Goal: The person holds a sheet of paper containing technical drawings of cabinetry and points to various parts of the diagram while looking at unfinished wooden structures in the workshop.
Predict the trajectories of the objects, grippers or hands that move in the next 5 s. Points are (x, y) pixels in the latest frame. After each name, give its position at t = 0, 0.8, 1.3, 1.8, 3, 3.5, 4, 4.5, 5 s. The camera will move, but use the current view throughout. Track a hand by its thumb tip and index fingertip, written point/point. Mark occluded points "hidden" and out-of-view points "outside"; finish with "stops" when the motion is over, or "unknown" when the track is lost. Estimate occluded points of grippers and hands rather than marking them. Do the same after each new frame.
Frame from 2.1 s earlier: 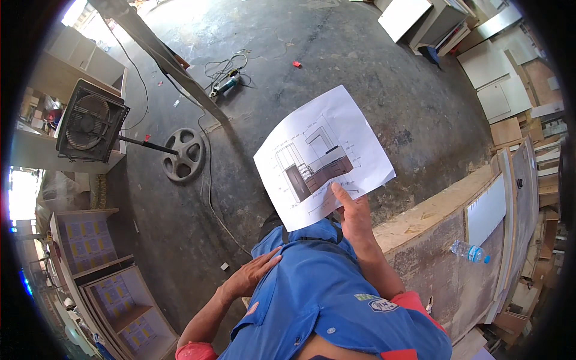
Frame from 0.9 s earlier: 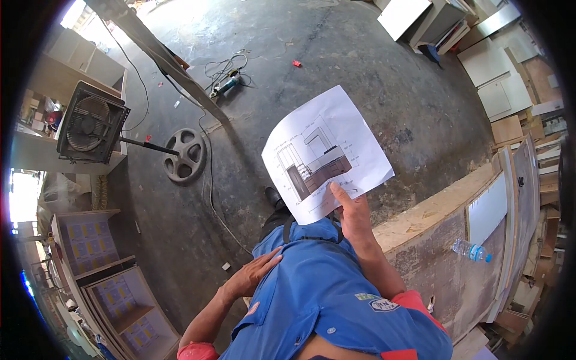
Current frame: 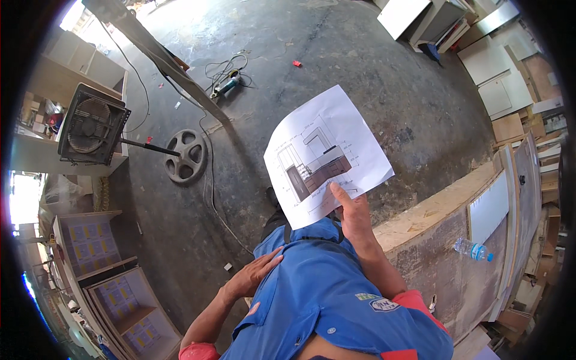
white paper with cabinet drawing: (325, 157) (326, 157) (329, 155) (327, 156) (326, 159) (317, 153) (333, 140) (343, 126) (311, 132)
right hand: (335, 182)/(333, 171) (334, 181)/(333, 171) (334, 182)/(333, 171) (334, 183)/(333, 171) (340, 182)/(340, 170) (332, 185)/(332, 177) (355, 160)/(356, 146) (370, 152)/(371, 140) (339, 166)/(337, 156)

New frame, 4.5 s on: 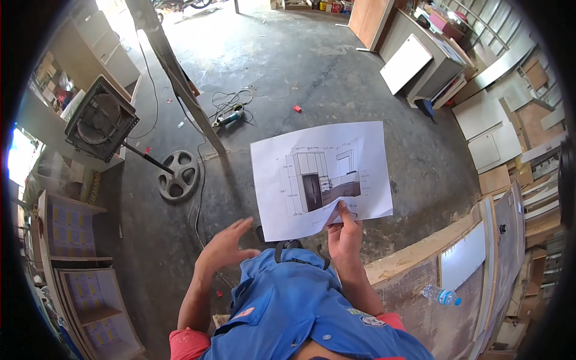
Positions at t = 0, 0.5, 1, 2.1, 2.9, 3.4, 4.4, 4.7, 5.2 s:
white paper with cabinet drawing: (322, 177) (294, 179) (293, 204) (286, 212) (325, 220) (318, 220) stops
left hand: (256, 261)/(258, 223) (301, 231)/(301, 212) (269, 227)/(284, 220) (282, 247)/(288, 240) (302, 250)/(308, 240) (299, 247)/(306, 238) (295, 247)/(301, 236) stops
right hand: (342, 202)/(346, 191) (313, 210)/(314, 202) (301, 238)/(296, 238) (346, 290)/(349, 289) (348, 282)/(348, 283) (348, 281)/(349, 283) (344, 280)/(346, 280) stops

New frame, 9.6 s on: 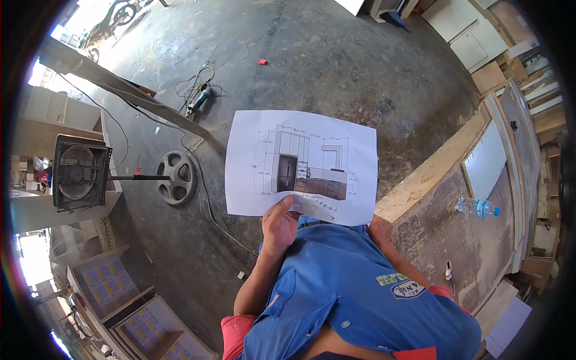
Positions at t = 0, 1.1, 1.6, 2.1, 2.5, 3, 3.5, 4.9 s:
white paper with cabinet drawing: (301, 166) (301, 165) (301, 161) (296, 165) (291, 186) (271, 174) stops
left hand: (285, 198)/(294, 185) (284, 196)/(295, 185) (290, 196)/(297, 182) (251, 211)/(256, 187) (232, 219)/(241, 205) (222, 211)/(230, 205) stops
right hand: (365, 216)/(368, 218) (365, 216)/(369, 219) (370, 187)/(361, 184) (359, 154)/(356, 138) (348, 157)/(343, 144) (344, 157)/(346, 163) (348, 145)/(343, 145) (347, 144)/(342, 142)

